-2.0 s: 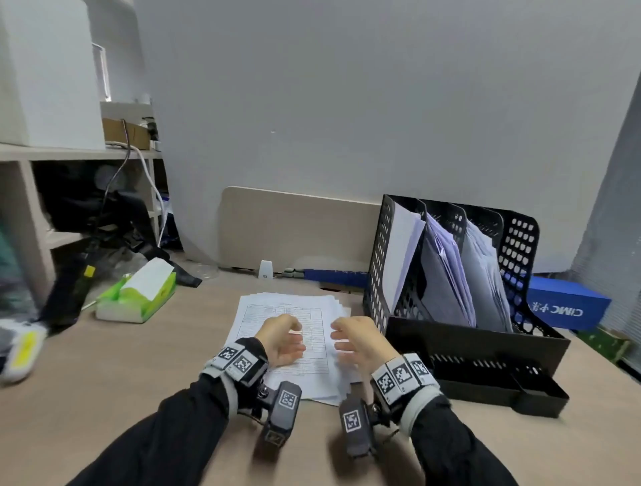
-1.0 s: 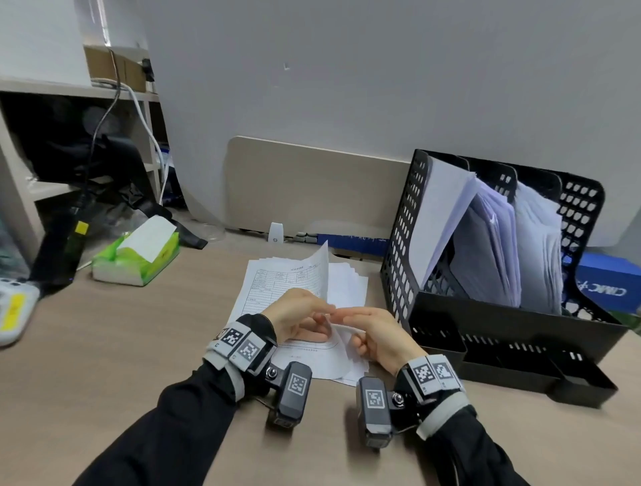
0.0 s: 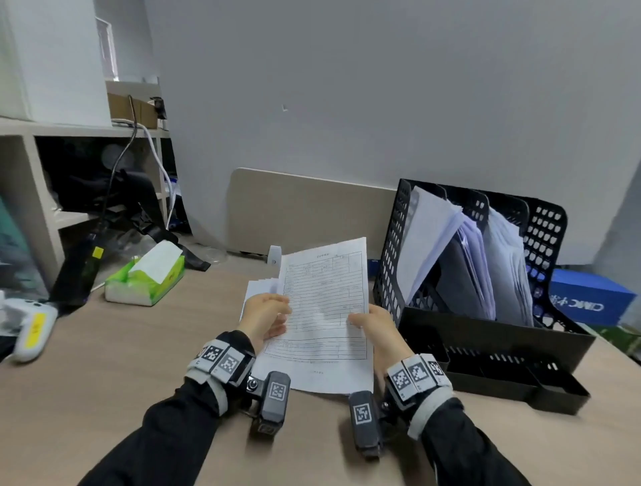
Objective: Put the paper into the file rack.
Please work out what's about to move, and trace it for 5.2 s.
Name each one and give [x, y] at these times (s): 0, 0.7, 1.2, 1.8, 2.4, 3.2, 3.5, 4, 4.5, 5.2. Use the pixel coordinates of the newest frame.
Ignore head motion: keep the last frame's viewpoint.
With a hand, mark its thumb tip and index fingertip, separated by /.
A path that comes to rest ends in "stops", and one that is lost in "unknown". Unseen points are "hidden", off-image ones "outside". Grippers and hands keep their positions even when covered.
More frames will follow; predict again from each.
printed form sheet: [320, 316] [500, 197] outside [520, 245] [532, 260] hidden hidden hidden hidden hidden
left hand: [289, 314]/[289, 304] [380, 241]/[382, 250] [529, 276]/[549, 254] [525, 284]/[518, 246] [502, 287]/[532, 288] [311, 324]/[318, 327] [302, 315]/[312, 322] [327, 311]/[324, 322] [294, 327]/[299, 318] [302, 328]/[294, 318]
right hand: [350, 322]/[339, 310] [525, 219]/[533, 220] outside [529, 268]/[510, 261] [554, 254]/[544, 241] [351, 317]/[352, 318] [356, 325]/[356, 323] [326, 325]/[313, 326] [351, 323]/[352, 314] [353, 330]/[350, 324]

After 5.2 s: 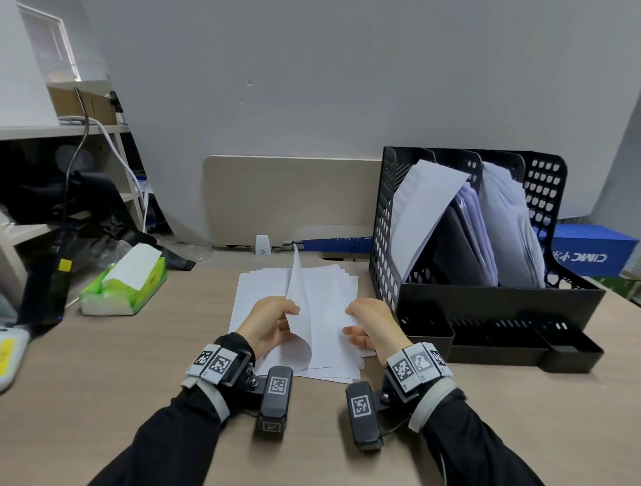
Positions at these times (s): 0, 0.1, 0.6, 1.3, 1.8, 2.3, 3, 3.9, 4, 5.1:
blank white sheets: [296, 311] [296, 311] [297, 311] [305, 309] [298, 308] [302, 312] [299, 255] [352, 227] [364, 202] [479, 113]
left hand: [296, 318]/[286, 309] [296, 319]/[287, 310] [297, 318]/[288, 311] [294, 320]/[291, 287] [291, 315]/[297, 290] [283, 301]/[287, 301] [282, 262]/[285, 263] [312, 273]/[328, 271] [331, 282]/[347, 268] [409, 252]/[396, 197]
right hand: [350, 313]/[346, 308] [347, 315]/[344, 308] [349, 315]/[347, 306] [329, 298]/[326, 304] [306, 319]/[301, 323] [341, 294]/[353, 290] [351, 285]/[336, 266] [375, 258]/[364, 246] [392, 237]/[380, 230] [444, 185]/[427, 190]

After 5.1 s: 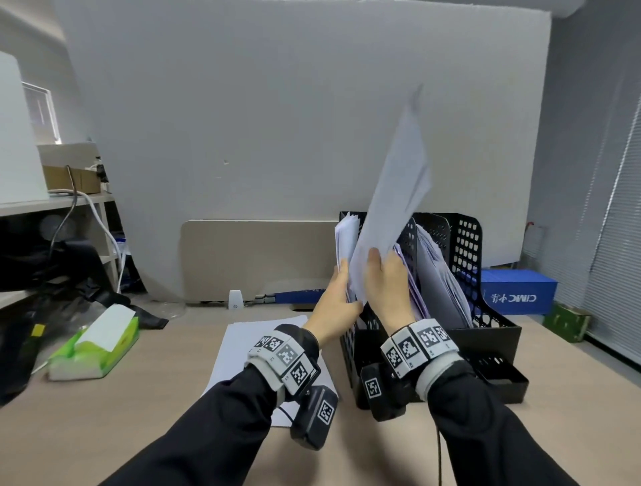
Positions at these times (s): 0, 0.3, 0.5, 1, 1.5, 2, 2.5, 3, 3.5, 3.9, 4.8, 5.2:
blank white sheets: [391, 200] [373, 183] [350, 239] [349, 260] hidden hidden hidden hidden hidden hidden hidden hidden
sheet with printed text: [255, 356] [255, 356] [255, 356] [255, 356] [255, 356] [247, 359] [247, 353] [251, 349] [224, 290] [234, 287] [363, 327] [383, 353]
left hand: [358, 303]/[346, 257] [367, 298]/[351, 259] [357, 311]/[353, 259] [335, 297]/[357, 283] [273, 350]/[276, 351] [272, 351]/[277, 357] [270, 362]/[273, 354] [268, 362]/[272, 352] [267, 336]/[268, 323] [233, 329]/[228, 328] [297, 290]/[298, 289] [322, 281]/[339, 283]
right hand: [378, 249]/[366, 252] [362, 252]/[352, 258] [354, 288]/[349, 290] [359, 278]/[356, 270] [310, 346]/[309, 345] [317, 355]/[311, 346] [301, 355]/[291, 355] [316, 361]/[308, 359] [298, 348]/[296, 344] [324, 310]/[318, 311] [427, 235]/[425, 216] [376, 262]/[355, 217]

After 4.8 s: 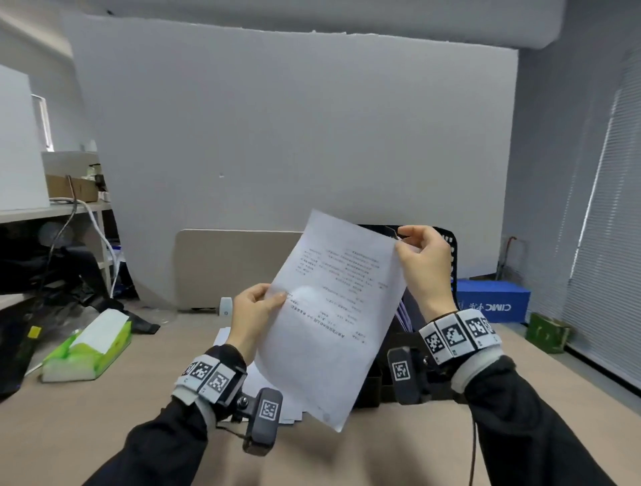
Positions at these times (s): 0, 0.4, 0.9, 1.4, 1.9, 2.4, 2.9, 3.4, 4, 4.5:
sheet with printed text: [333, 316] [343, 333] [422, 227] [511, 200] [450, 196] [427, 205] [390, 253] [391, 261] hidden hidden
left hand: [285, 295]/[286, 294] [308, 286]/[323, 289] [309, 256]/[319, 240] [393, 322]/[407, 295] [390, 304]/[381, 267] [388, 299]/[392, 307] [382, 308]/[385, 300] [377, 310]/[390, 285] [264, 346]/[271, 336] [255, 360]/[258, 360]
right hand: [401, 245]/[400, 229] [356, 269]/[337, 229] [438, 226]/[442, 249] [523, 210]/[507, 238] [434, 232]/[436, 212] [405, 244]/[406, 216] [392, 302]/[395, 303] [387, 286]/[385, 289] [287, 324]/[285, 327] [306, 359]/[304, 356]

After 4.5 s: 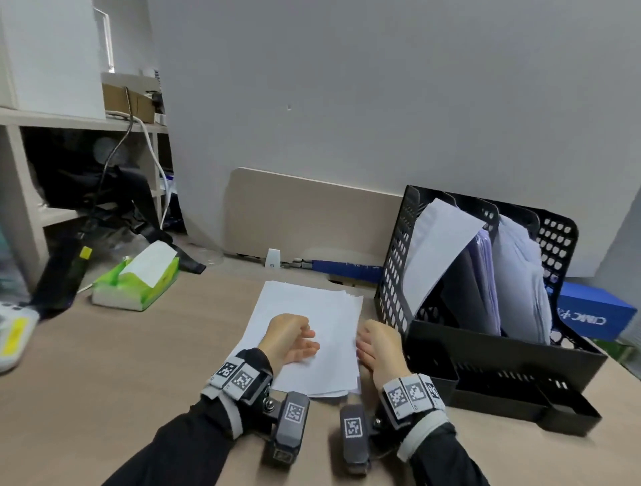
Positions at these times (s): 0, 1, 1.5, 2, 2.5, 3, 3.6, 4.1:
blank white sheets: [306, 336] [322, 335] [319, 335] [319, 331] [311, 326] stops
left hand: [307, 327]/[309, 327] [324, 317]/[310, 333] [317, 323]/[311, 335] [336, 327]/[326, 339] [335, 318]/[325, 331] [335, 318]/[328, 333] [278, 320]/[275, 302] [327, 322]/[324, 333]
right hand: [362, 336]/[362, 334] [352, 327]/[348, 323] [352, 331]/[351, 329] [342, 336]/[340, 345] [329, 328]/[323, 339] [334, 326]/[324, 345] [357, 318]/[352, 330] [327, 335]/[324, 335]

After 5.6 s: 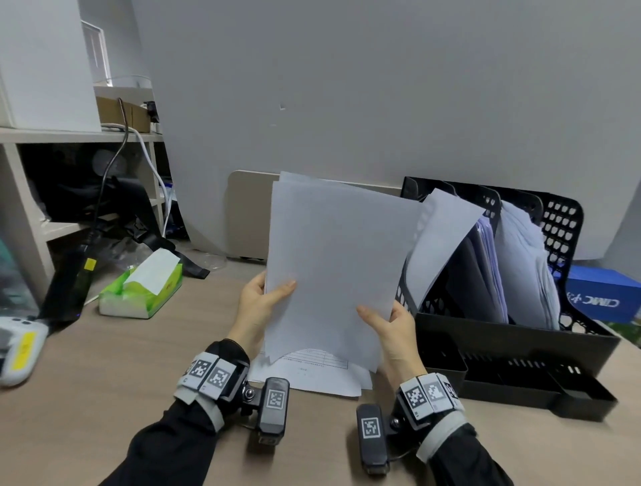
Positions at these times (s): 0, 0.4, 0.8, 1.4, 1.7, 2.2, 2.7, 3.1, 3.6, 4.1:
blank white sheets: [339, 271] [341, 276] [371, 241] [593, 132] outside [460, 195] [436, 234] hidden hidden hidden
printed table sheet: [312, 363] [312, 363] [312, 363] [312, 363] [312, 363] [312, 363] [312, 363] [312, 363] [321, 332] [325, 325]
left hand: [294, 283]/[290, 274] [313, 310]/[309, 296] [308, 289]/[308, 292] [439, 291]/[458, 249] [434, 279]/[426, 222] [428, 279]/[428, 226] [402, 274]/[431, 252] [317, 312]/[325, 311] [310, 326]/[312, 327] [345, 334]/[334, 333]
right hand: [356, 309]/[362, 296] [353, 316]/[356, 301] [380, 288]/[378, 278] [550, 214]/[541, 199] [544, 212]/[537, 191] [454, 267]/[460, 283] [432, 270]/[437, 282] [362, 309]/[360, 311] [362, 336]/[362, 336] [338, 343]/[333, 343]

